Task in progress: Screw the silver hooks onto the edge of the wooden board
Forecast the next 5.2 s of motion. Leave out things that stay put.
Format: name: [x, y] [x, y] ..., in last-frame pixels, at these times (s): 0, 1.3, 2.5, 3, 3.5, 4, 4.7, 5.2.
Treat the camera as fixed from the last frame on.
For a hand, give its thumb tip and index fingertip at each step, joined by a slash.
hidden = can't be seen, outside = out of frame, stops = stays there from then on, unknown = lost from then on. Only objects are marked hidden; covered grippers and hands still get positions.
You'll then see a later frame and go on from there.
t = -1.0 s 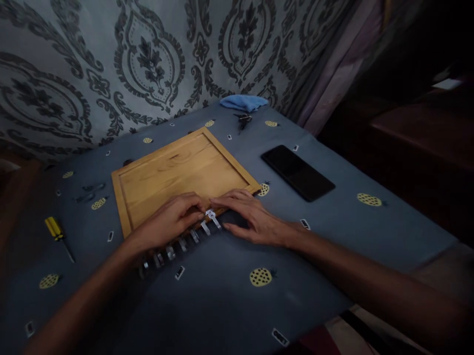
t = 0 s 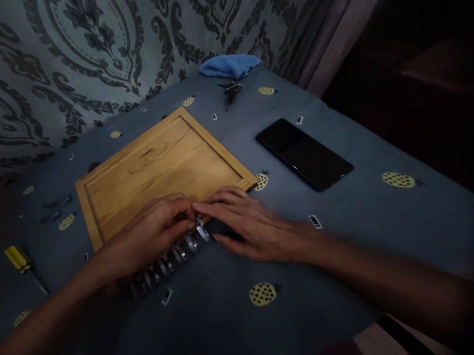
yellow and black screwdriver: [25, 267] [25, 267] [25, 267] [25, 267] [24, 266] [4, 260] [152, 225] [153, 226]
left hand: [196, 218]/[195, 226] [180, 235]/[195, 226] [131, 243]/[141, 227] [40, 284]/[45, 283] [4, 266]/outside outside [141, 224]/[126, 198] [141, 229]/[128, 200]
right hand: [213, 235]/[184, 205] [216, 235]/[198, 235] [213, 244]/[196, 242] [211, 239]/[188, 240] [212, 239]/[193, 241] [212, 245]/[190, 242] [213, 245]/[195, 241] [213, 245]/[194, 239]

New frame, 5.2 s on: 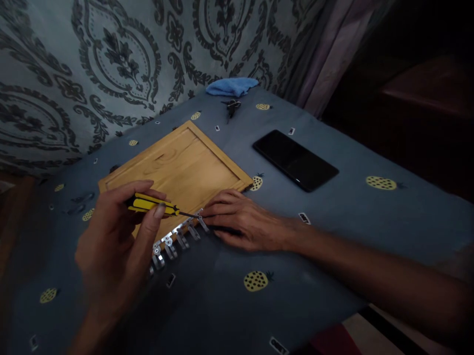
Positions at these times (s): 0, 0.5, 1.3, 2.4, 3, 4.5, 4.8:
yellow and black screwdriver: [165, 208] [171, 209] [178, 200] [182, 202] [179, 203] [178, 207] [180, 204]
left hand: [158, 205]/[151, 183] [167, 208]/[161, 186] [177, 198]/[171, 169] [180, 204]/[177, 173] [177, 205]/[169, 177] [181, 203]/[175, 175] [179, 208]/[179, 172]

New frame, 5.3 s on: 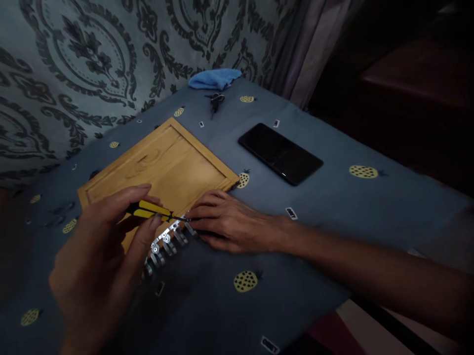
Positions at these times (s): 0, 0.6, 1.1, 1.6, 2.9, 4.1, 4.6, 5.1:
left hand: [157, 218]/[150, 185] [153, 214]/[146, 186] [153, 208]/[147, 182] [147, 211]/[139, 185] [150, 214]/[141, 183] unknown

